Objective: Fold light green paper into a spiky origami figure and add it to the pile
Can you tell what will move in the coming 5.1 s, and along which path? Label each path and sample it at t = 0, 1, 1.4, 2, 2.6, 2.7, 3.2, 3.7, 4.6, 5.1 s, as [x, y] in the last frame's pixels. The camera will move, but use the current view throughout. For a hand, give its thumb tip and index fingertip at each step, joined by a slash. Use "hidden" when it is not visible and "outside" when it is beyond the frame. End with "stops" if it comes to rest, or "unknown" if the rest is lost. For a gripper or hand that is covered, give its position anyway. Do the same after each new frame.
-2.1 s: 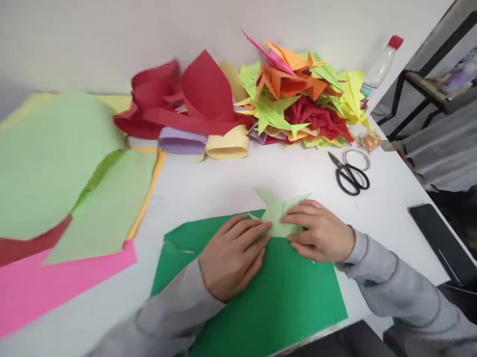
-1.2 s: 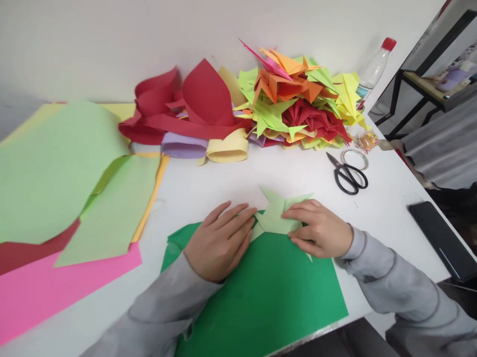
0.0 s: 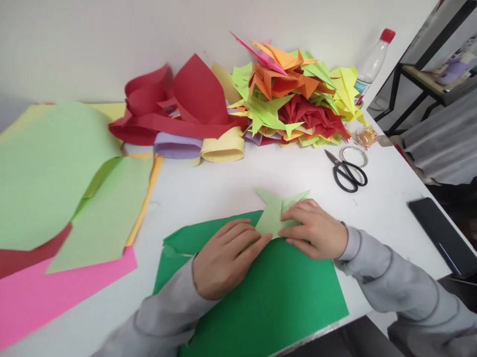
left hand: [254, 246]/[273, 240] [260, 246]/[272, 245] [263, 241]/[266, 245] [260, 234]/[256, 242] [259, 232]/[256, 243] [259, 233]/[257, 243] [260, 233]/[258, 243] [259, 233]/[258, 241] [260, 233]/[256, 232] [281, 260]/[286, 243]
right hand: [287, 242]/[280, 236] [289, 233]/[287, 236] [289, 235]/[288, 238] [292, 234]/[286, 240] [295, 232]/[286, 240] [294, 233]/[286, 239] [283, 237]/[286, 233] [287, 235]/[286, 235] stops

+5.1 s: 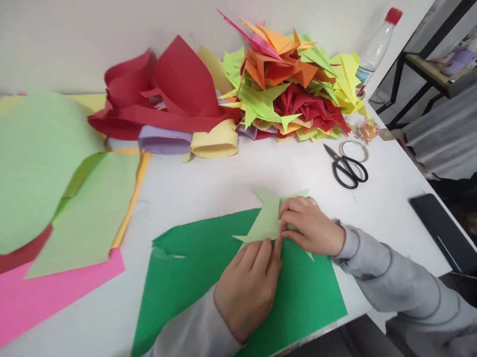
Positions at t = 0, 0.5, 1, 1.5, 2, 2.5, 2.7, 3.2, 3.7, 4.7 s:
left hand: [277, 260]/[283, 243] [283, 262]/[281, 238] [285, 265]/[285, 238] [285, 268]/[287, 239] [286, 270]/[292, 244] [285, 267]/[282, 239] [285, 264]/[278, 237] [276, 261]/[271, 237] [269, 255]/[263, 237] [259, 251]/[265, 239]
right hand: [284, 233]/[283, 234] [289, 229]/[286, 231] [288, 229]/[284, 232] [288, 229]/[284, 232] [288, 229]/[285, 232] [281, 236]/[283, 230] [284, 236]/[284, 232] [282, 235]/[273, 239] [278, 247]/[276, 244] [280, 243]/[285, 245]

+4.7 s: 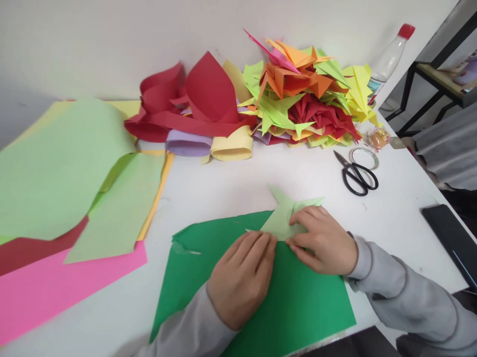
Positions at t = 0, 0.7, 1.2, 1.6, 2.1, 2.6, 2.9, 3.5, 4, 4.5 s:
light green origami figure: [282, 222] [284, 222] [282, 223] [281, 223] [280, 223] [281, 224] [283, 223] [286, 219] [286, 213] [278, 227]
left hand: [270, 252]/[276, 241] [282, 252]/[284, 250] [279, 250]/[282, 250] [275, 248]/[279, 247] [277, 252]/[283, 249] [280, 255]/[287, 251] [279, 252]/[285, 249] [259, 235]/[268, 235] [248, 224]/[255, 227] [225, 211]/[236, 211]
right hand: [290, 246]/[294, 249] [287, 242]/[291, 249] [291, 244]/[296, 251] [291, 242]/[300, 253] [288, 242]/[293, 250] [291, 250]/[294, 257] [289, 251]/[297, 260] [298, 238]/[306, 249] [304, 228]/[305, 239] [305, 237]/[299, 240]

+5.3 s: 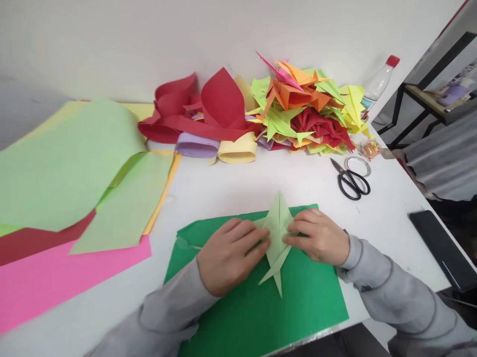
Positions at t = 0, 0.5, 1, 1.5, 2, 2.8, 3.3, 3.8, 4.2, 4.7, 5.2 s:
left hand: [267, 245]/[270, 245] [280, 268]/[286, 273] [278, 260]/[285, 268] [283, 269]/[285, 272] [280, 265]/[277, 253] [269, 250]/[272, 256] [265, 247]/[272, 257] [254, 256]/[282, 252] [258, 252]/[281, 246] [263, 251]/[281, 248] [251, 251]/[277, 250]
right hand: [295, 239]/[284, 242] [284, 262]/[284, 246] [285, 268]/[282, 243] [294, 254]/[286, 250] [295, 258]/[295, 264] [289, 246]/[297, 245] [281, 236]/[295, 235] [282, 235]/[293, 236] [284, 230]/[295, 230] stops

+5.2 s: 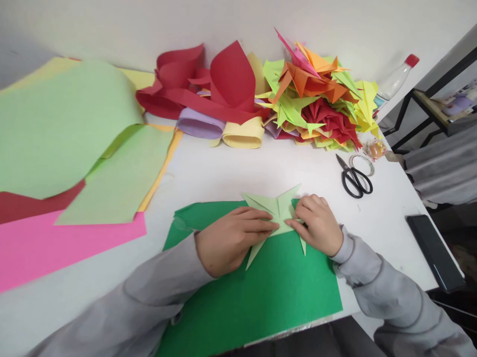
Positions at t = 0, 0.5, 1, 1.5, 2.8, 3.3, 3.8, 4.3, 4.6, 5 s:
left hand: [251, 238]/[277, 240] [258, 241]/[278, 240] [256, 239]/[276, 245] [260, 240]/[287, 232] [277, 244]/[286, 236] [263, 244]/[276, 244] [266, 245]/[277, 247] [269, 246]/[283, 239] [265, 246]/[278, 244] [262, 245]/[277, 246]
right hand: [286, 220]/[295, 221] [285, 220]/[295, 220] [285, 220]/[295, 221] [285, 220]/[295, 220] [291, 228]/[290, 216] [296, 227]/[292, 213] [282, 230]/[291, 207] [290, 227]/[290, 207] [296, 226]/[290, 207] [300, 226]/[291, 208]

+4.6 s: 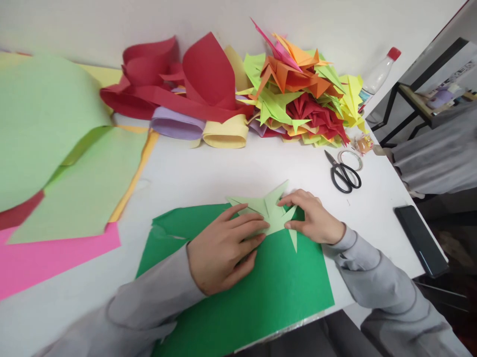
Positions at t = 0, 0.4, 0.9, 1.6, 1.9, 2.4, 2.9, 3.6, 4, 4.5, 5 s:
light green origami figure: [271, 213] [272, 213] [271, 213] [270, 206] stops
left hand: [254, 248]/[267, 245] [251, 247]/[266, 247] [254, 248]/[265, 247] [256, 238]/[271, 225] [258, 235]/[268, 225] [262, 241]/[272, 229] [267, 248]/[278, 232] [270, 250]/[279, 227] [271, 248]/[277, 227] [272, 250]/[278, 229] [271, 249]/[274, 230]
right hand: [287, 225]/[279, 206] [291, 224]/[280, 207] [280, 227]/[279, 204] [290, 207]/[286, 210] [287, 213]/[283, 212] [289, 219]/[284, 220] [285, 219]/[289, 216] [284, 210]/[289, 211] stops

